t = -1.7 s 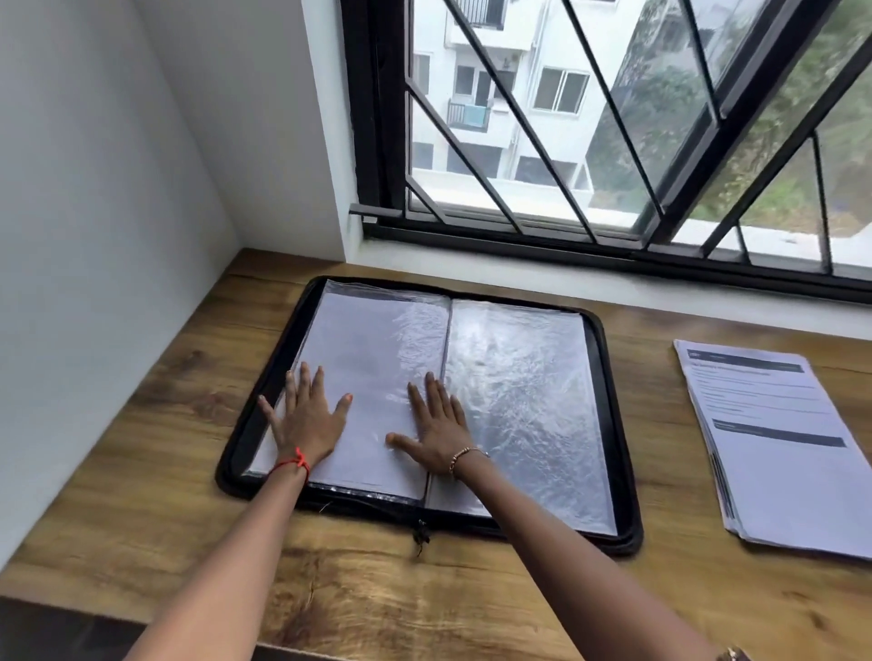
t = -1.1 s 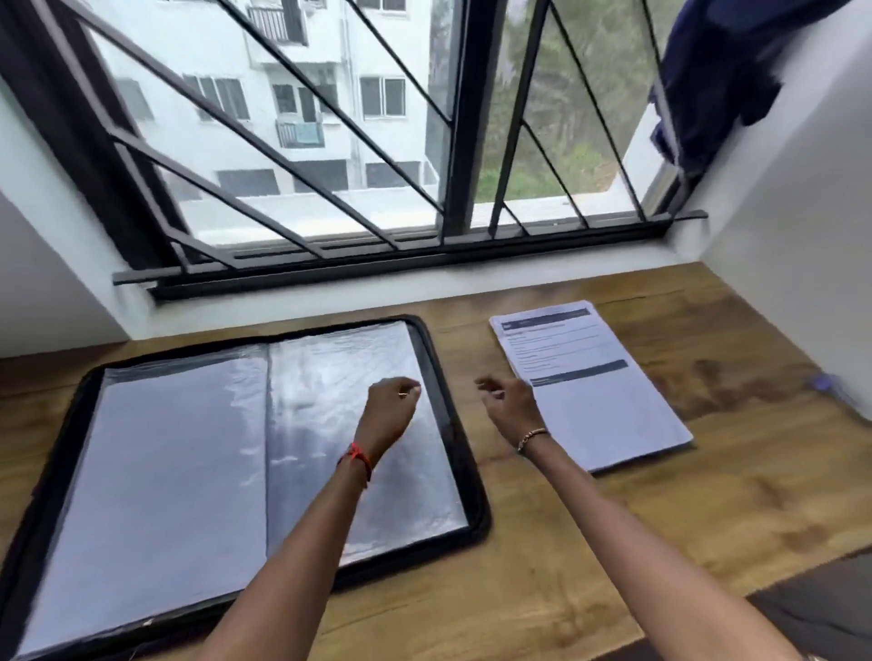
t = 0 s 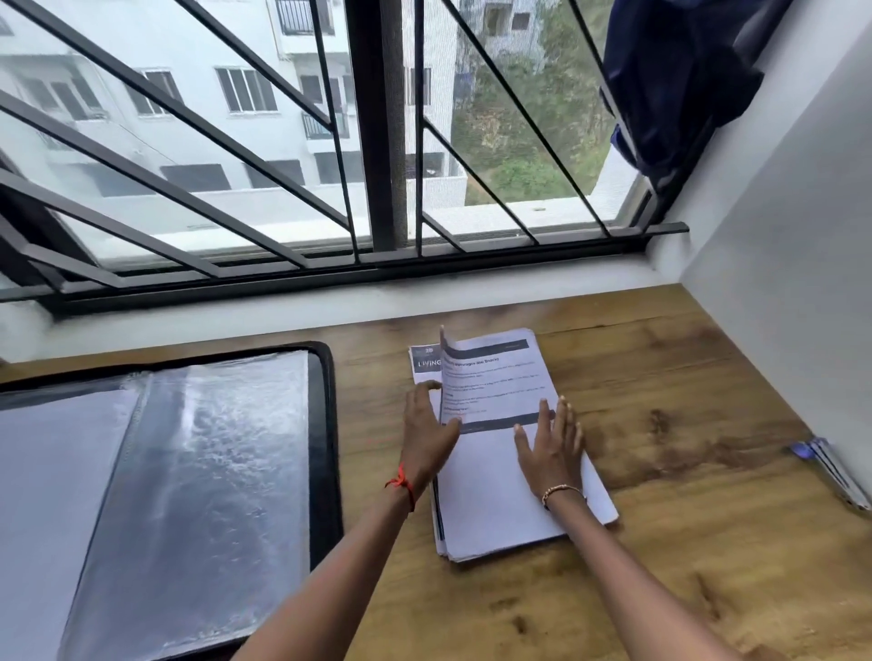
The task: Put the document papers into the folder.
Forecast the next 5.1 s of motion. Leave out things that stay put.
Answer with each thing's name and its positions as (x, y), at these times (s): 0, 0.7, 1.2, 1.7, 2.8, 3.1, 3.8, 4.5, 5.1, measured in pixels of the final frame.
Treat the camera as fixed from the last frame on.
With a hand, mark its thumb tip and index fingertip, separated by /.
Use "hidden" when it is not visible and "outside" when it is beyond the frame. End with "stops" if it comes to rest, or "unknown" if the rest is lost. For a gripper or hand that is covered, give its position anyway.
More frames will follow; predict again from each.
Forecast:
white text document packet with two dark stripes: (499, 436) (449, 401) (276, 438) (282, 368) (229, 251) (156, 235) (147, 267) (141, 267) (168, 279)
left hand: (454, 417)/(443, 388) (398, 421)/(382, 364) (200, 452)/(216, 393) (157, 421)/(166, 390) (168, 385)/(170, 385) (161, 388)/(161, 391) (164, 380)/(167, 378) (210, 363)/(217, 365) (229, 348)/(235, 347)
right hand: (519, 422)/(545, 401) (496, 356)/(509, 349) (328, 434)/(338, 408) (304, 371)/(337, 345) (268, 274)/(275, 246) (220, 238)/(204, 206) (198, 252)/(183, 230) (202, 268)/(193, 244) (225, 282)/(221, 266)

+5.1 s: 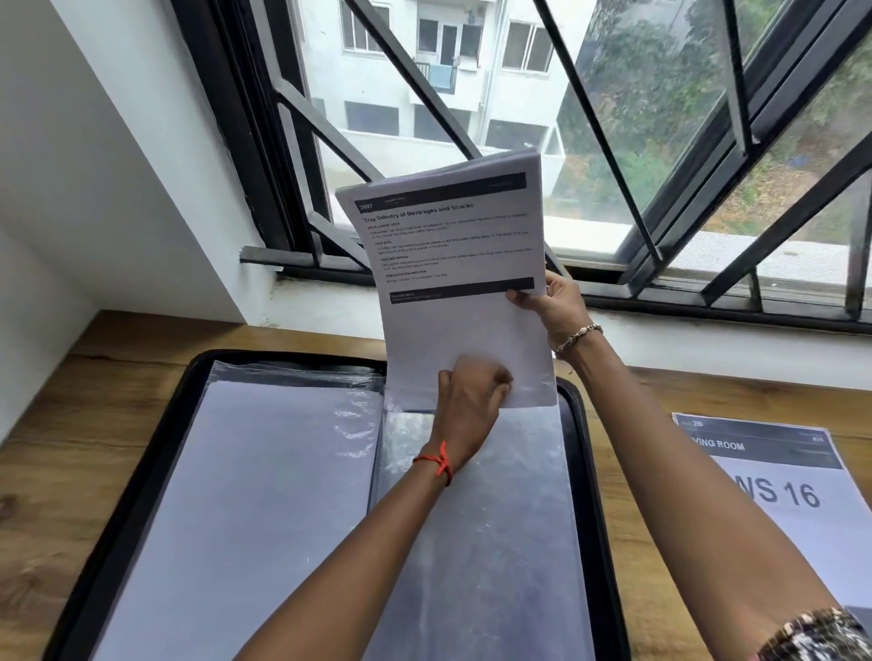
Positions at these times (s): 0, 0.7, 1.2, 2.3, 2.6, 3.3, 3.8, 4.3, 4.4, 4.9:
white text document packet with two dark stripes: (461, 289) (478, 384) (475, 448) (469, 525) (468, 533) (477, 559) (474, 567) stops
left hand: (503, 380)/(507, 379) (468, 382)/(470, 373) (454, 378)/(460, 375) (483, 568)/(457, 488) (472, 619)/(441, 531) (500, 601)/(457, 524) (416, 594)/(399, 534) (423, 602)/(396, 548) (419, 598)/(395, 534) (428, 619)/(404, 539)
right hand: (503, 299)/(507, 281) (535, 312)/(538, 306) (534, 371)/(543, 377) (480, 383)/(463, 379) (481, 385)/(456, 385) (460, 387)/(453, 378) (417, 467)/(441, 422) (514, 535)/(556, 489) (464, 582)/(495, 522) (525, 642)/(585, 594)

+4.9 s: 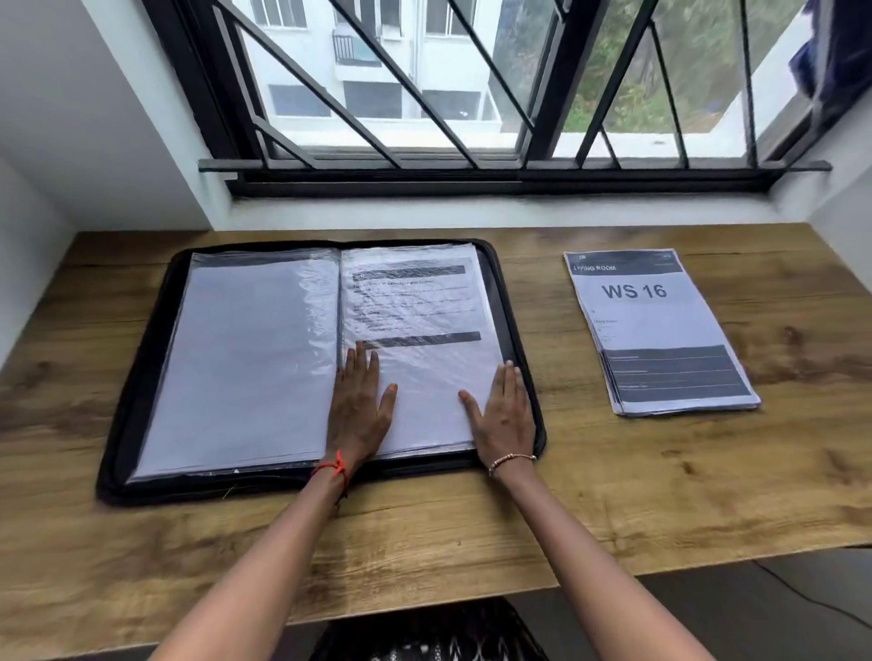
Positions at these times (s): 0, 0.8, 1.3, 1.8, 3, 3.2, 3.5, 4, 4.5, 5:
white text document packet with two dark stripes: (420, 349) (392, 343) (246, 361) (255, 362) stops
WS 16 document packet: (651, 326) (651, 326) (651, 326) (651, 326) (651, 326) (647, 334) (645, 336) (567, 315) (467, 324) (478, 274)
clear plastic sleeve page: (420, 343) (401, 342) (246, 358) (254, 357) stops
left hand: (391, 384)/(368, 346) (348, 347)/(356, 335) (196, 332)/(213, 329) (231, 357)/(194, 329) (591, 305)/(586, 314) (607, 315)/(612, 327) (642, 330)/(637, 315) (537, 313)/(543, 289) (421, 320)/(428, 303) (370, 274)/(371, 263)
right hand: (460, 386)/(503, 363) (390, 337)/(403, 344) (218, 339)/(237, 339) (277, 399)/(301, 339) (687, 322)/(698, 312) (695, 322)/(721, 312) (686, 320)/(688, 331) (610, 288)/(608, 298) (502, 316)/(498, 304) (510, 268)/(513, 255)

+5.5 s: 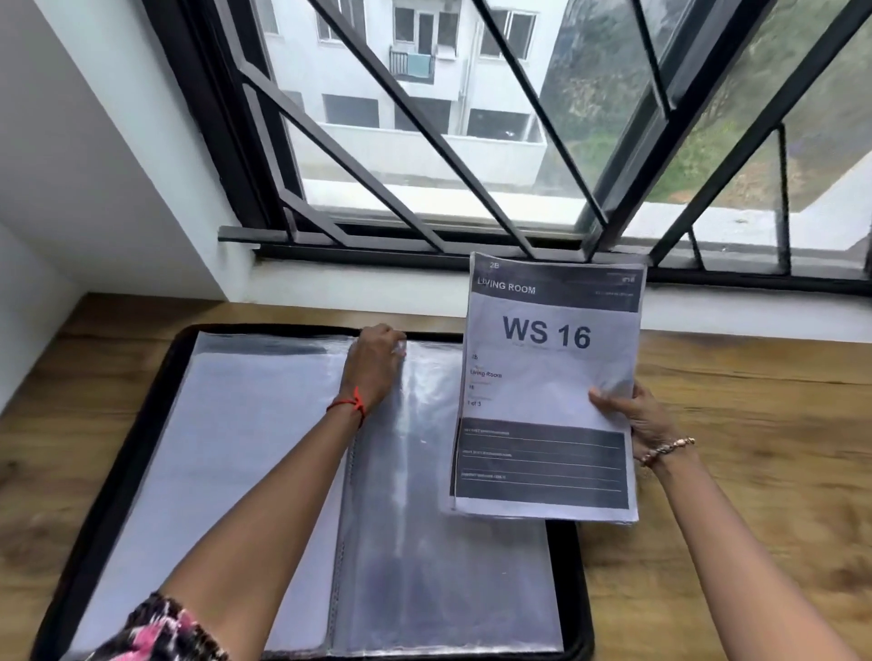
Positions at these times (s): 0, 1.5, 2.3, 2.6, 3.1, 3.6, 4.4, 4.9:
WS 16 document packet: (548, 387) (430, 238) (409, 253) (404, 255) (403, 262) (404, 265) (438, 336) (440, 389)
left hand: (396, 345)/(400, 344) (398, 362)/(396, 360) (413, 353)/(414, 353) (467, 354)/(463, 354) (487, 344)/(486, 346) (496, 340)/(495, 343) (494, 361)/(482, 329) (504, 419)/(457, 365)
right hand: (589, 402)/(582, 378) (478, 230)/(473, 208) (446, 239)/(444, 228) (446, 242)/(442, 223) (447, 254)/(447, 246) (447, 254)/(449, 245) (479, 310)/(478, 309) (494, 338)/(501, 343)

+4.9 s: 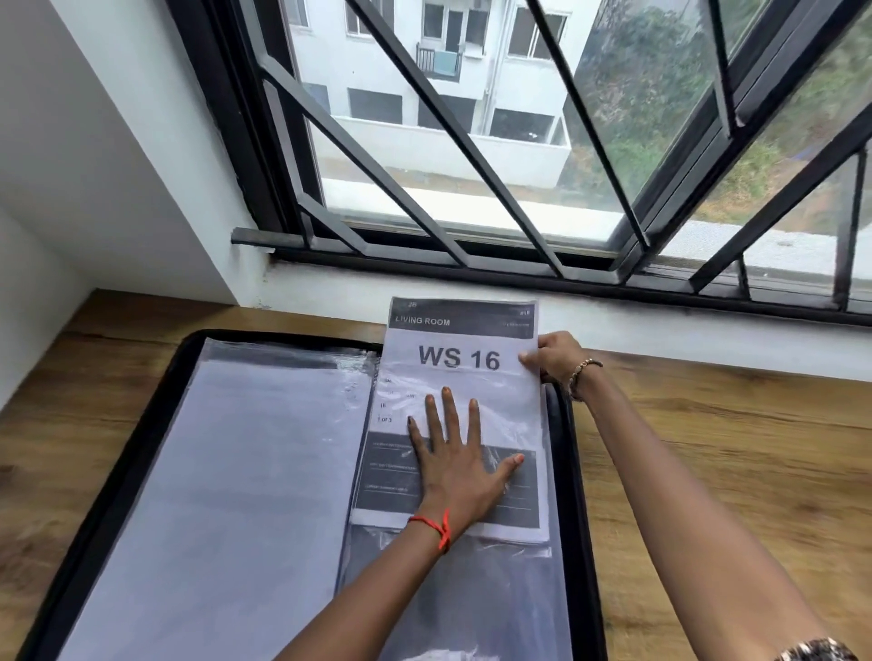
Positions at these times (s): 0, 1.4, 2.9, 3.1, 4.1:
WS 16 document packet: (455, 412) (457, 521) (447, 553) stops
left hand: (527, 460)/(475, 390) (496, 472)/(464, 397) (358, 538)/(351, 477) (354, 543)/(347, 477) (257, 556)/(226, 498)
right hand: (516, 362)/(522, 367) (450, 374)/(435, 370) (479, 568)/(523, 504) (511, 587)/(553, 519) (410, 412)/(443, 374)

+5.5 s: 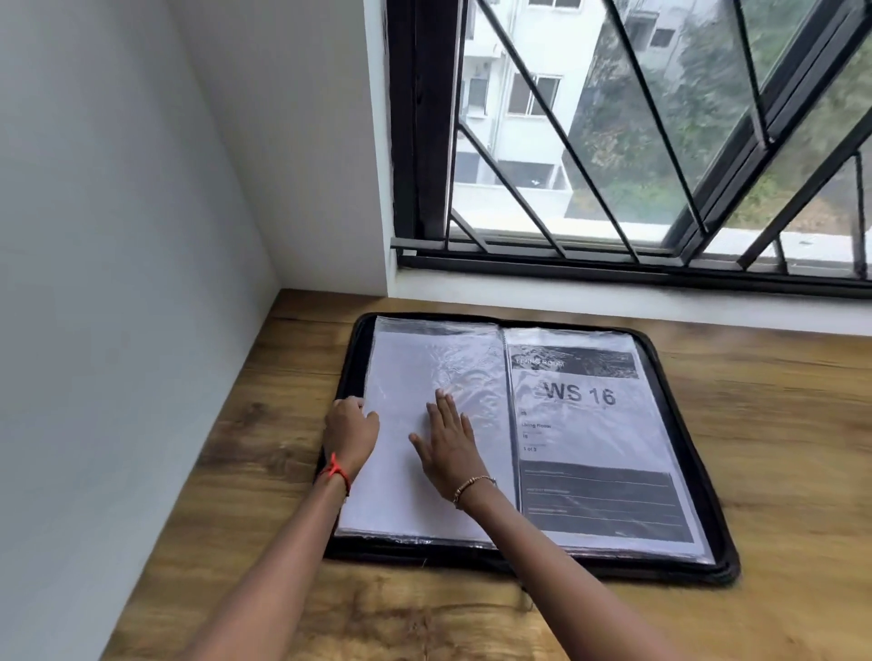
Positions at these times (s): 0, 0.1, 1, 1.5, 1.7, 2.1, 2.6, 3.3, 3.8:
white text document packet with two dark stripes: (433, 429) (433, 429) (551, 398) (595, 439) stops
clear plastic sleeve page: (433, 424) (433, 424) (551, 398) (595, 433) stops
bunch of plastic sleeves filled with white paper: hidden hidden (433, 429) (433, 429) (433, 429) (433, 429) (433, 429) (432, 424) (467, 422)
left hand: (372, 415)/(364, 412) (369, 413)/(363, 412) (536, 376)/(547, 362) (643, 463)/(644, 435) (643, 475)/(645, 447) (513, 420)/(507, 396) (379, 429)/(362, 411) (382, 414)/(374, 410) (432, 339)/(449, 334)
right hand: (416, 429)/(431, 396) (416, 429)/(432, 395) (576, 422)/(555, 421) (683, 413)/(663, 413) (679, 432)/(677, 425) (560, 399)/(555, 388) (416, 426)/(425, 390) (417, 427)/(429, 394) (475, 353)/(484, 340)

